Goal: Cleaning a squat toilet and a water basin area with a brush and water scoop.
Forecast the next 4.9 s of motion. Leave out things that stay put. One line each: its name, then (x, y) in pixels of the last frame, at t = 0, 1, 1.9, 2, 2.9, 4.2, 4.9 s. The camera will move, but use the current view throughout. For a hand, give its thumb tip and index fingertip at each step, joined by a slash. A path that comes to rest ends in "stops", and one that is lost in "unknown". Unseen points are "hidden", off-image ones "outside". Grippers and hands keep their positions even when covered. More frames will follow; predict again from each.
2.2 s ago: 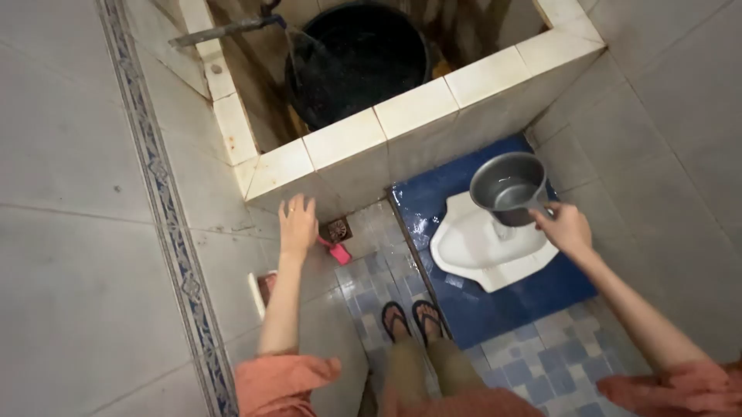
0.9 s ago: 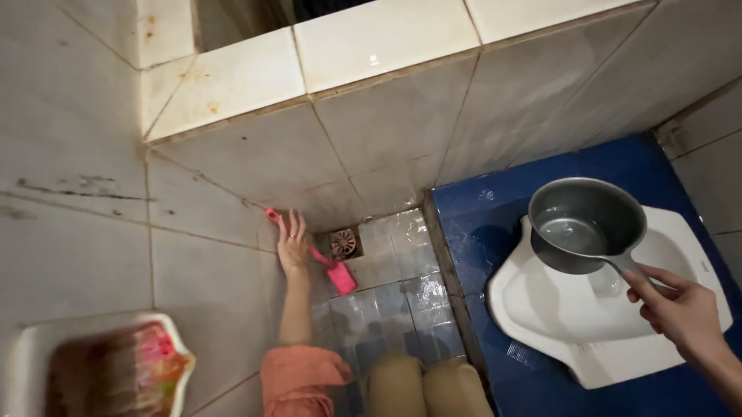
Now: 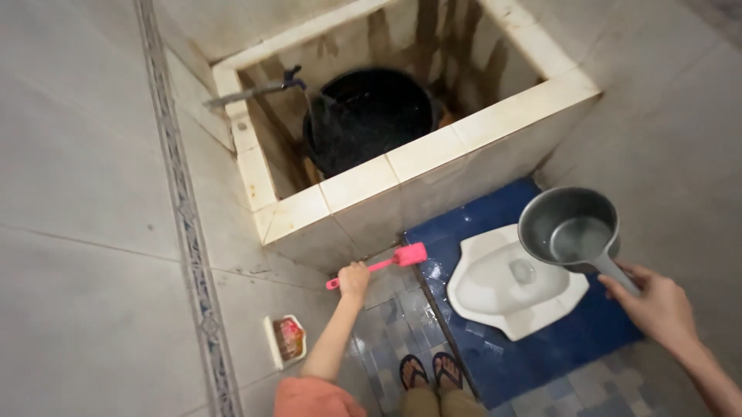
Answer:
gray plastic water scoop: (569, 231) (649, 154) (637, 150) (635, 150) (634, 150) (638, 154) (623, 141)
pink long-handled scrub brush: (381, 264) (507, 198) (506, 199) (509, 198) (510, 200) (512, 206) (504, 205)
left hand: (361, 271)/(358, 270) (476, 200)/(472, 200) (474, 201)/(457, 208) (476, 202)/(460, 210) (475, 208)/(466, 208) (478, 212)/(468, 211) (468, 215)/(459, 213)
right hand: (602, 278)/(615, 264) (655, 198)/(666, 182) (634, 192)/(648, 178) (634, 191)/(647, 176) (630, 193)/(644, 177) (633, 204)/(648, 185) (621, 200)/(634, 181)

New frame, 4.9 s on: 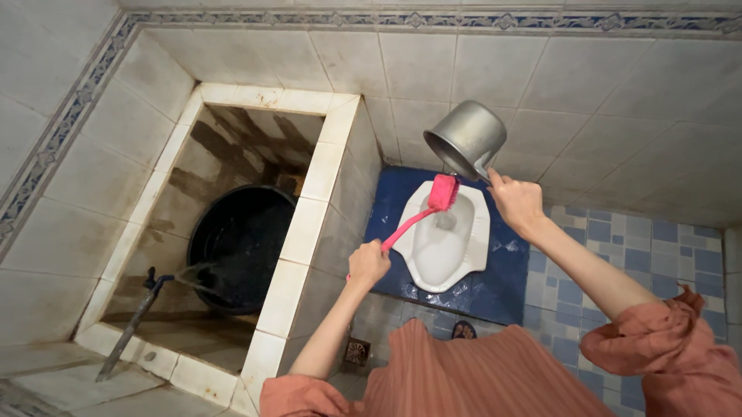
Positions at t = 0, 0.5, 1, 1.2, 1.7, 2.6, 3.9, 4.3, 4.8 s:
gray plastic water scoop: (467, 139) (483, 139) (489, 177) (482, 179) (466, 185) (300, 206) (295, 217) (218, 221) (257, 273)
pink long-handled scrub brush: (410, 221) (398, 219) (351, 233) (321, 226) (305, 223) (299, 261) (309, 280) (331, 252) (380, 260)
left hand: (386, 251)/(379, 251) (378, 259)/(369, 260) (339, 280)/(331, 283) (314, 278)/(305, 279) (298, 262)/(291, 265) (292, 257)/(316, 262) (317, 274)/(320, 255) (252, 261)/(253, 252) (274, 292)/(264, 286)
right hand: (489, 190)/(491, 170) (500, 193)/(509, 181) (510, 231)/(516, 220) (506, 234)/(508, 224) (489, 233)/(491, 233) (319, 269)/(317, 254) (325, 265)/(310, 272) (332, 299)/(337, 270) (393, 311)/(401, 294)

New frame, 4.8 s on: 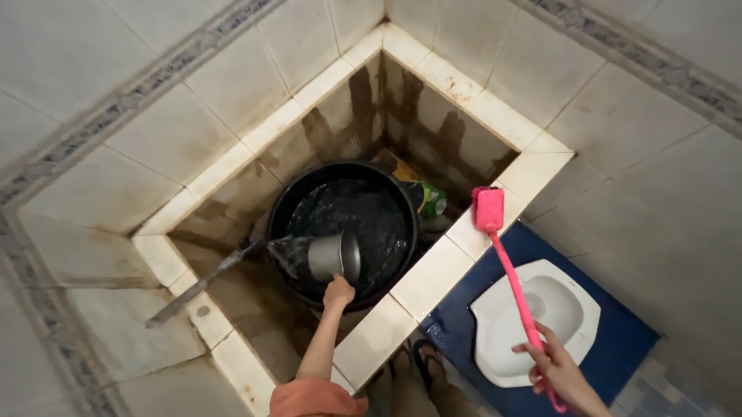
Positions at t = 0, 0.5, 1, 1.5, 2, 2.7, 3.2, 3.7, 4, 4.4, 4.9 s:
gray plastic water scoop: (334, 258) (353, 259) (380, 238) (473, 133) (582, 152) (595, 182) (588, 162) (611, 121) (627, 91) (599, 85) (526, 21)
pink long-handled scrub brush: (511, 276) (532, 271) (603, 270) (690, 295) outside outside (712, 306) (698, 247) (715, 220) (732, 214) (687, 183)
left hand: (349, 285)/(337, 275) (366, 286)/(360, 283) (383, 257)/(381, 269) (458, 166)/(447, 189) (567, 178)/(553, 196) (583, 208)/(551, 219) (584, 190)/(553, 196) (607, 152)/(575, 162) (622, 125)/(589, 137) (584, 103)/(579, 123) (522, 37)/(509, 63)
right hand: (526, 342)/(530, 323) (564, 344)/(567, 324) (642, 350)/(636, 342) (713, 343)/(706, 355) outside outside (736, 328)/(720, 331) (730, 276)/(709, 274) (739, 252)/(719, 251) outside/(739, 248) (715, 221)/(700, 218)

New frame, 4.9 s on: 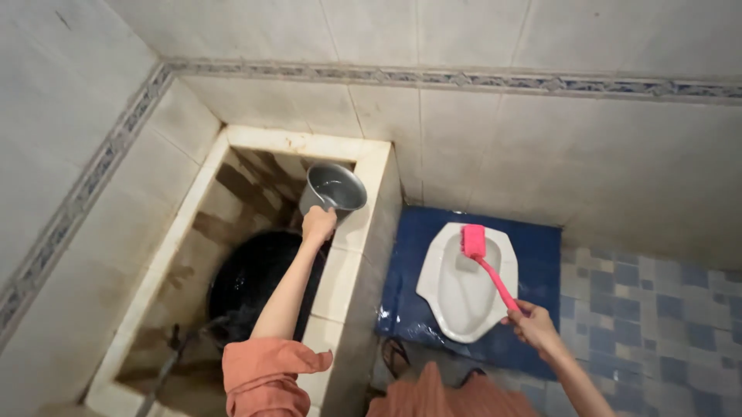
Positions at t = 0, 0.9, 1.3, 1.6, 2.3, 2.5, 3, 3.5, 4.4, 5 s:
gray plastic water scoop: (334, 192) (329, 143) (320, 148) (314, 146) (308, 144) (303, 148) (292, 144) (261, 131) (252, 119) (244, 169)
pink long-handled scrub brush: (494, 277) (397, 222) (390, 218) (395, 215) (395, 216) (397, 219) (407, 221) (407, 223) (414, 230) (409, 239)
left hand: (333, 207)/(330, 225) (331, 156)/(326, 162) (330, 164)/(326, 167) (322, 164)/(321, 167) (318, 164)/(317, 167) (315, 167)/(314, 170) (305, 163)/(306, 165) (278, 155)/(278, 156) (271, 153)/(269, 156) (250, 193)/(247, 204)
right hand: (510, 311)/(508, 303) (414, 264)/(418, 246) (410, 261)/(409, 239) (414, 248)/(415, 235) (406, 252)/(416, 237) (407, 254)/(417, 240) (418, 263)/(429, 244) (417, 267)/(427, 246) (428, 276)/(432, 253) (433, 277)/(436, 261)

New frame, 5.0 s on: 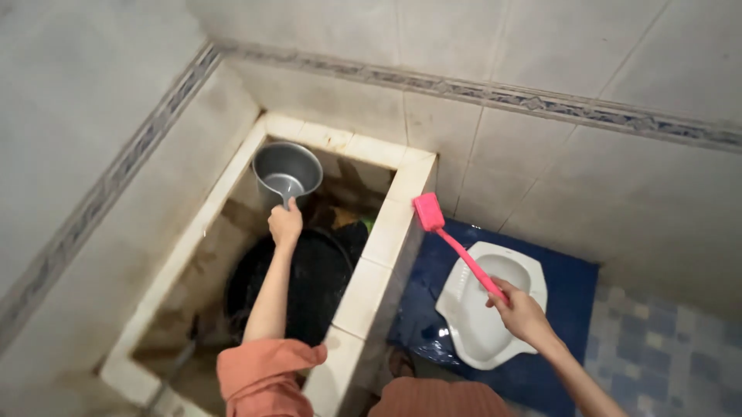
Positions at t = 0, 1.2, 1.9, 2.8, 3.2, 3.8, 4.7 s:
gray plastic water scoop: (288, 174) (261, 262) (240, 193) (244, 196) (234, 243) (208, 196) (221, 184)
pink long-handled scrub brush: (463, 253) (454, 216) (474, 214) (439, 146) (393, 127) (394, 142) (376, 106)
left hand: (293, 199)/(287, 211) (271, 307)/(280, 313) (253, 238)/(266, 250) (275, 240)/(296, 247) (268, 284)/(287, 289) (231, 236)/(247, 243) (246, 213)/(263, 217)
right hand: (491, 295)/(492, 278) (479, 237)/(486, 238) (499, 265)/(498, 241) (473, 164)/(477, 169) (413, 131)/(417, 135) (421, 157)/(425, 160) (403, 117)/(407, 122)

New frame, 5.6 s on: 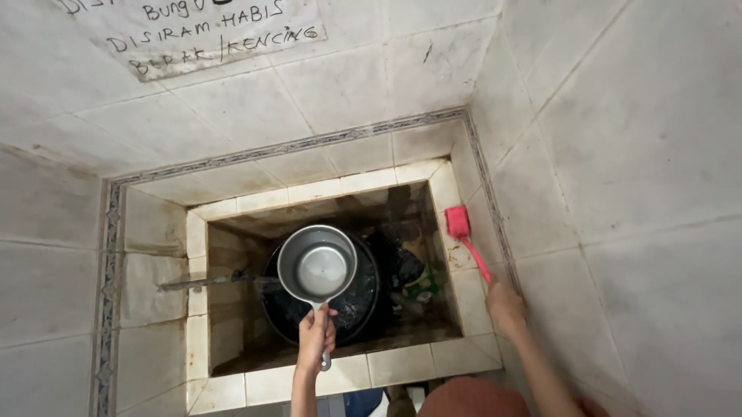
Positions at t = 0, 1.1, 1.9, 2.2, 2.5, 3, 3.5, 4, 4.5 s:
gray plastic water scoop: (318, 265) (314, 270) (325, 262) (327, 261) (334, 255) (328, 250) (316, 264) (308, 269) (308, 272)
pink long-handled scrub brush: (474, 253) (470, 242) (483, 262) (464, 222) (479, 259) (469, 216) (479, 259) (466, 209) (471, 264)
left hand: (323, 305)/(333, 314) (319, 311)/(330, 323) (328, 302)/(337, 314) (330, 301)/(339, 313) (336, 295)/(344, 306) (332, 292)/(341, 302) (322, 305)/(331, 315) (314, 310)/(323, 320) (313, 314)/(322, 324)
right hand: (493, 281)/(493, 285) (485, 270)/(485, 268) (497, 298)/(498, 288) (478, 242)/(476, 243) (497, 292)/(497, 299) (484, 239)/(484, 242) (499, 293)/(502, 299) (475, 228)/(477, 230) (481, 310)/(484, 289)

